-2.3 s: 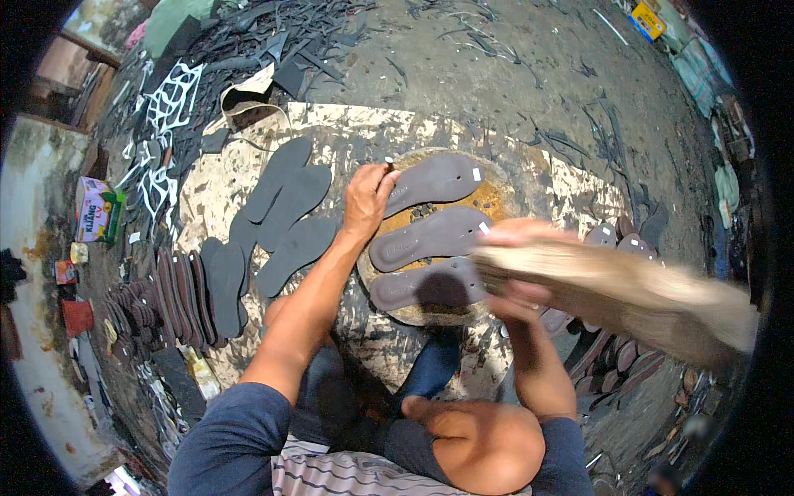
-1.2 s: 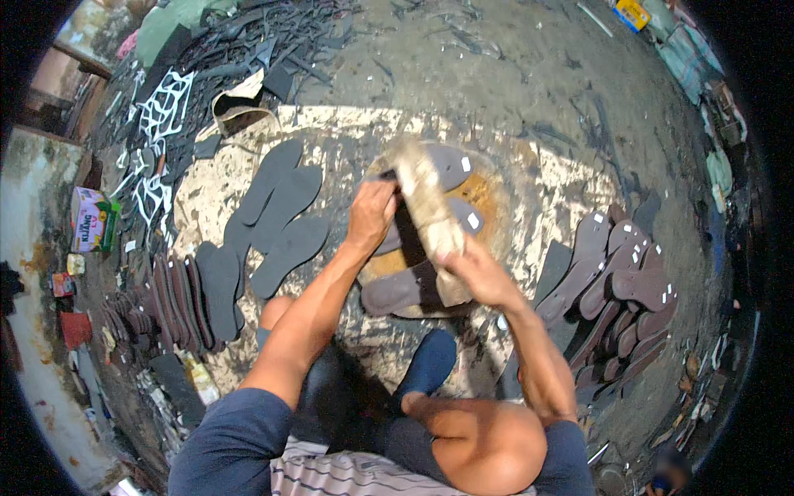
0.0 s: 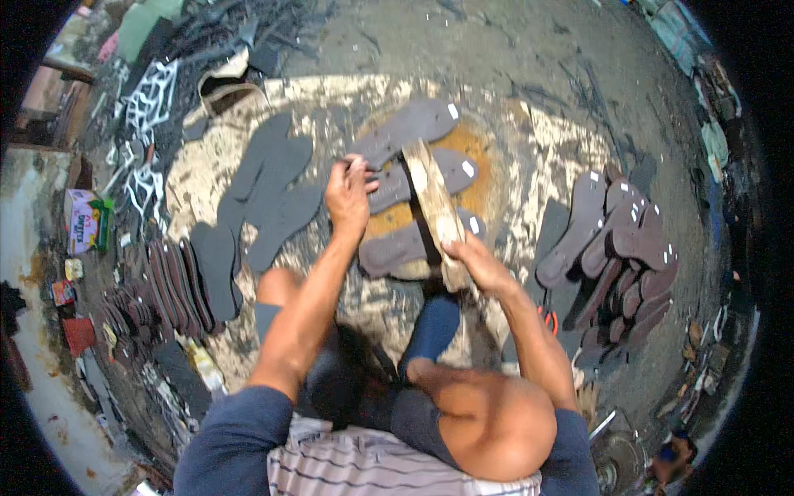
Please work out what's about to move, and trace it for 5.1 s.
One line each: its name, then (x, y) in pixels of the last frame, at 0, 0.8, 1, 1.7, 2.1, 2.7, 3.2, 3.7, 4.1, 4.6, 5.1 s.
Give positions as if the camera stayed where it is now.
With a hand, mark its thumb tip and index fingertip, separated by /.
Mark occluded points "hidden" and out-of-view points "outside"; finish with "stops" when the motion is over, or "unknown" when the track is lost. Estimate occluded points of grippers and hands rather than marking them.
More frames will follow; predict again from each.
wooden beater block: (434, 211) (440, 215) (441, 223) (436, 248) (452, 265) (438, 260) (489, 230) (494, 211) stops
metal hole punch: (360, 164) (386, 174) (359, 195) (376, 215) (385, 226) (402, 244) hidden hidden hidden (464, 249) (466, 250)
brown sandal sole: (404, 131) (404, 131) (404, 131) (404, 131) (404, 131) (404, 131) (404, 131) (434, 137) (675, 199) hidden hidden
brown sandal sole: (407, 181) (407, 181) (407, 181) (407, 181) (407, 181) (407, 181) (407, 181) (416, 133) (621, 177) hidden hidden
brown sandal sole: (412, 246) (412, 246) (412, 246) (412, 246) (412, 246) (412, 246) (412, 246) (420, 131) (635, 178) hidden hidden
brown sole with dark underside: (280, 177) (280, 177) (280, 177) (280, 177) (280, 177) (280, 177) (280, 177) (280, 177) (280, 177) (288, 163) (284, 173)
brown sole with dark underside: (259, 154) (259, 154) (259, 154) (259, 154) (259, 154) (259, 154) (259, 154) (259, 154) (259, 154) (262, 150) (279, 167)
left hand: (368, 168)/(372, 171) (386, 180)/(385, 174) (369, 200)/(373, 201) (391, 242)/(387, 231) (395, 231)/(393, 227) (400, 246)/(396, 236) (433, 262)/(437, 236) (385, 176)/(393, 129) (579, 234)/(586, 163) (296, 165)/(268, 148) (263, 193)/(254, 183)
right hand: (447, 239)/(440, 232) (448, 251)/(447, 241) (452, 253)/(446, 247) (449, 299)/(448, 275) (460, 296)/(451, 285) (458, 305)/(457, 285) (470, 279)/(481, 258) (465, 248)/(476, 233) (467, 239)/(476, 226) (483, 237)/(482, 227) (480, 239)/(479, 228)

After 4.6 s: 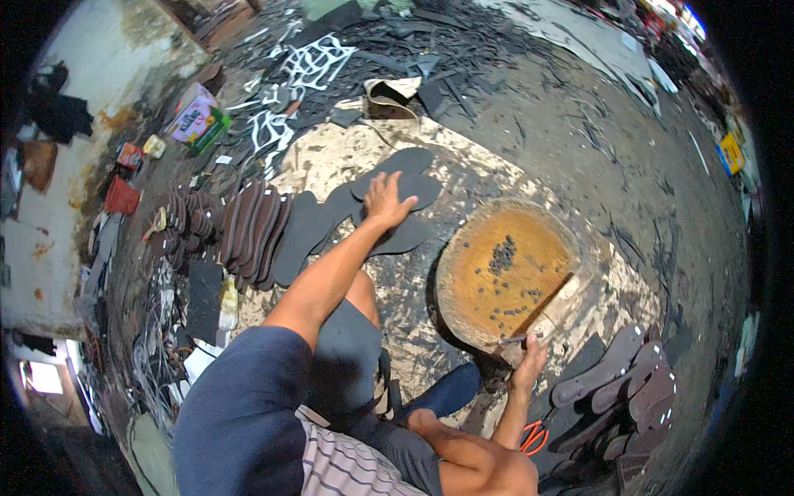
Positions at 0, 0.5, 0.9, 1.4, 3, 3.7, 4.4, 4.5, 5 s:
wooden beater block: (555, 316) (550, 316) (547, 315) (549, 311) (556, 352) (569, 351) (525, 356) (520, 356) (565, 349)
metal hole punch: (511, 340) (513, 341) (507, 339) (502, 335) (510, 286) (528, 301) (512, 272) (522, 242) (540, 253)
brown sole with dark underside: (395, 238) (395, 238) (393, 247) (529, 198) (531, 241) stops
brown sole with dark underside: (412, 195) (403, 200) (391, 238) (526, 202) (550, 291) stops
brown sole with dark underside: (395, 171) (399, 194) (388, 229) (506, 200) (496, 321) stops
left hand: (416, 200)/(399, 173) (375, 206)/(371, 193) (366, 238)/(369, 232) (465, 217)/(482, 181) (512, 305)/(514, 299) (526, 312)/(529, 307) (525, 288)/(517, 291) (524, 257)/(514, 259) (545, 265)/(540, 261)
right hand: (532, 337)/(534, 329) (530, 337)/(532, 329) (526, 337)/(525, 328) (525, 331)/(526, 325) (535, 368)/(538, 360) (550, 374)/(553, 363) (509, 383)/(512, 368) (508, 381)/(509, 368) (549, 375)/(542, 367)

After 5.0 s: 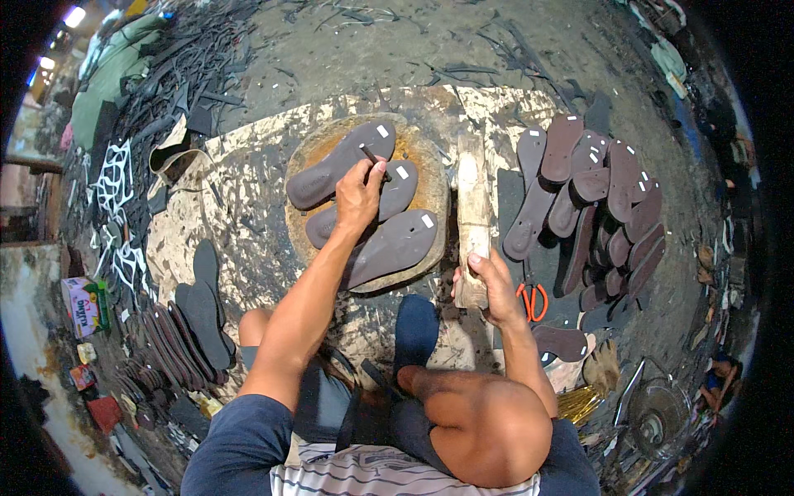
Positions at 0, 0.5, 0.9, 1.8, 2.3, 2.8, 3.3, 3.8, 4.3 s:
wooden beater block: (471, 217) (496, 132) (432, 177) (493, 79) (407, 169) (404, 138) (369, 177) (382, 166) (369, 178)
metal hole punch: (372, 157) (379, 166) (391, 167) (355, 129) (359, 133) (306, 160) (321, 157) (316, 173) (330, 169)
left hand: (384, 164)/(381, 163) (390, 175)/(389, 170) (393, 185)/(392, 174) (363, 135)/(361, 133) (356, 133)/(354, 129) (310, 162)/(313, 164) (323, 170)/(318, 164) (326, 179)/(327, 176) (325, 187)/(323, 178)
right hand: (476, 254)/(466, 251) (509, 202)/(496, 182) (439, 230)/(439, 213) (501, 133)/(486, 115) (419, 191)/(419, 192) (421, 165)/(416, 174) (380, 213)/(382, 197) (399, 188)/(395, 190) (388, 226)/(386, 214)

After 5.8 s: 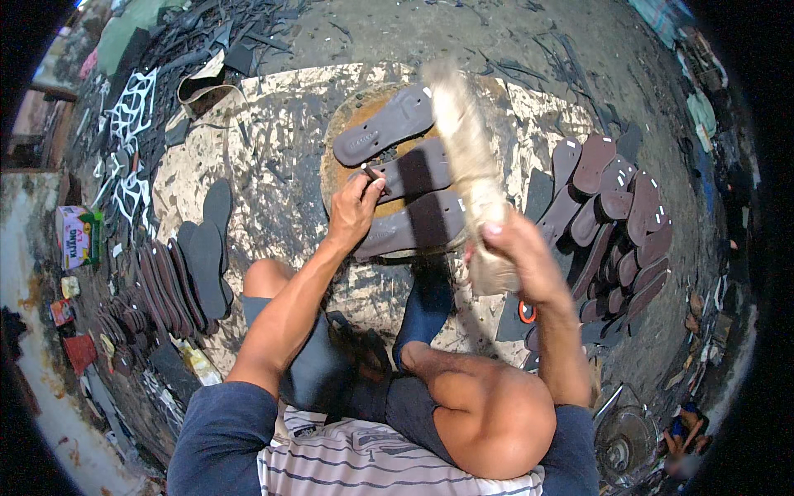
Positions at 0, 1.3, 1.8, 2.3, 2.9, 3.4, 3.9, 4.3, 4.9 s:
wooden beater block: (469, 174) (463, 219) (598, 315) (445, 238) (439, 246) (476, 211) (495, 197) (493, 193) (481, 184)
metal hole punch: (372, 175) (372, 192) (398, 196) (385, 205) (403, 231) (418, 231) (433, 230) (445, 230) (443, 232)
brown sole with dark underside: (386, 125) (386, 125) (386, 125) (386, 125) (386, 125) (386, 125) (403, 120) (414, 109) (641, 183)
brown sole with dark underside: (409, 172) (409, 172) (409, 172) (409, 172) (409, 172) (409, 172) (419, 136) (418, 114) (651, 195)
brown sole with dark underside: (408, 227) (408, 227) (408, 227) (408, 227) (408, 227) (408, 227) (431, 142) (426, 115) (668, 196)
left hand: (379, 182)/(377, 178) (378, 191)/(381, 193) (400, 206)/(395, 196) (396, 213)/(395, 213) (402, 222)/(400, 212) (434, 262)/(435, 241) (388, 185)/(395, 140) (396, 164)/(387, 117) (587, 191)/(584, 143)
right hand: (486, 224)/(470, 214) (467, 257)/(458, 246) (492, 292)/(493, 251) (456, 272)/(448, 258) (455, 292)/(457, 265) (463, 259)/(476, 239) (475, 229)/(483, 212) (469, 220)/(476, 209) (459, 217)/(469, 209)

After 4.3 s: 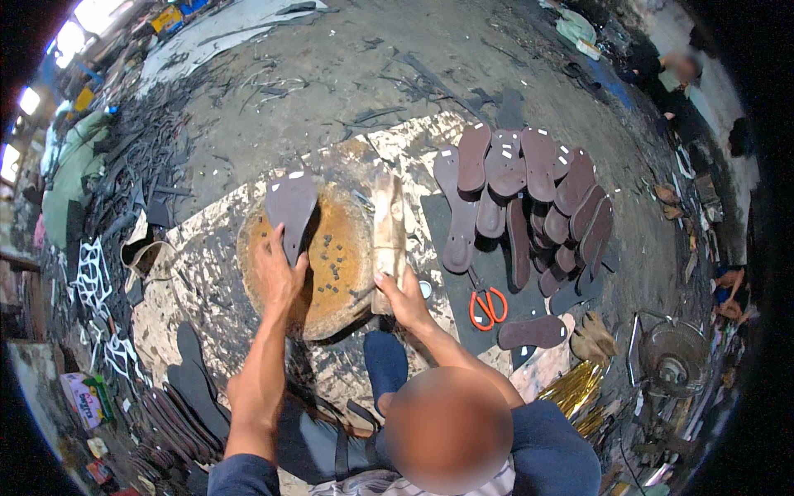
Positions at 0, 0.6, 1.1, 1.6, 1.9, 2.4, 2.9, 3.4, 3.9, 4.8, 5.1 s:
wooden beater block: (388, 242) (378, 239) (371, 237) (362, 228) (366, 239) (359, 245) (366, 245) (372, 244) (349, 244) (379, 269) (387, 263)
metal hole punch: (363, 294) (368, 295) (371, 295) (368, 284) (366, 295) (355, 302) (357, 303) (359, 299) (356, 301) (325, 254) (331, 254)
brown sole with dark underside: (287, 213) (475, 161) hidden hidden hidden hidden hidden hidden hidden hidden hidden
brown sole with dark underside: (290, 216) (491, 164) hidden hidden hidden hidden hidden hidden hidden hidden hidden
brown sole with dark underside: (294, 215) (509, 151) hidden hidden hidden hidden hidden hidden hidden hidden hidden
brown sandal sole: hidden hidden (170, 423) (172, 379) (198, 354) (197, 350) (242, 254) (264, 231) stops
brown sandal sole: hidden hidden hidden hidden hidden (192, 356) (241, 259) (292, 255) stops
brown sandal sole: hidden hidden hidden hidden hidden (201, 355) (254, 259) (304, 258) (315, 284) stops
brown sandal sole: hidden hidden (167, 428) (172, 391) (163, 361) (175, 351) stops
stack of brown soles: (184, 415) (185, 419) (186, 421) (189, 380) (204, 377) stops
left hand: (303, 259)/(277, 226) (427, 206)/(406, 166) (173, 410)/(157, 428) (195, 383)/(173, 385) (182, 364)/(164, 361) (226, 380)/(193, 361) (252, 308)/(225, 271) (305, 290)/(295, 260) (363, 311)/(357, 299) (331, 255)/(332, 255) (338, 256)/(337, 257)
right hand: (377, 276)/(383, 262) (372, 277)/(381, 264) (374, 269)/(377, 254) (374, 263)/(374, 254) (373, 269)/(374, 254) (361, 278)/(370, 260) (361, 280)/(364, 269) (372, 280)/(372, 266) (362, 294)/(373, 268) (388, 291)/(388, 286) (396, 284)/(393, 276)

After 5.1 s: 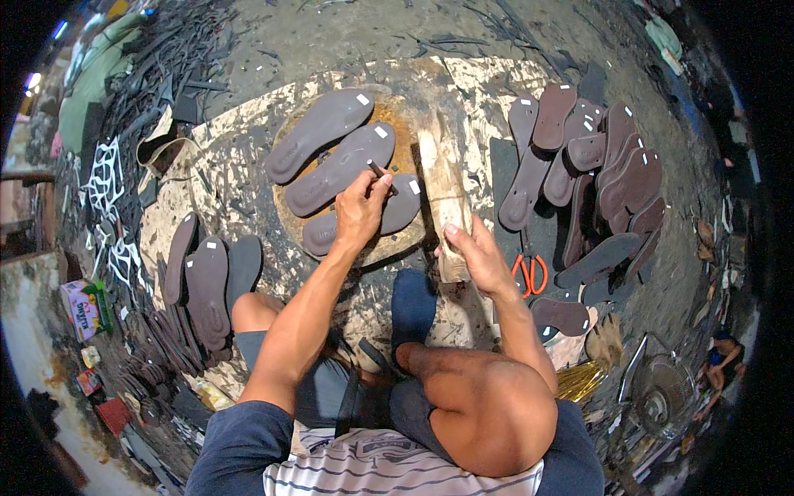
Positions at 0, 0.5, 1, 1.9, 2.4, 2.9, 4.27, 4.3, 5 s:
wooden beater block: (445, 198) (427, 211) (432, 215) (406, 147) (408, 155) (378, 122) (343, 151) (344, 151) (320, 163)
metal hole punch: (380, 174) (387, 184) (335, 134) (361, 124) (326, 98) (336, 106) (244, 148) (254, 144) (284, 156)
left hand: (389, 178)/(385, 178) (398, 205)/(397, 194) (347, 135)/(351, 137) (359, 140)/(354, 133) (332, 98)/(331, 102) (339, 112)/(337, 104) (245, 144)/(255, 143) (254, 146)/(265, 146) (302, 155)/(296, 150)
right hand: (451, 226)/(446, 215) (448, 262)/(455, 235) (442, 248)/(438, 233) (416, 186)/(415, 176) (423, 177)/(417, 181) (391, 146)/(394, 137) (358, 169)/(357, 164) (359, 171)/(359, 167) (356, 194)/(368, 169)

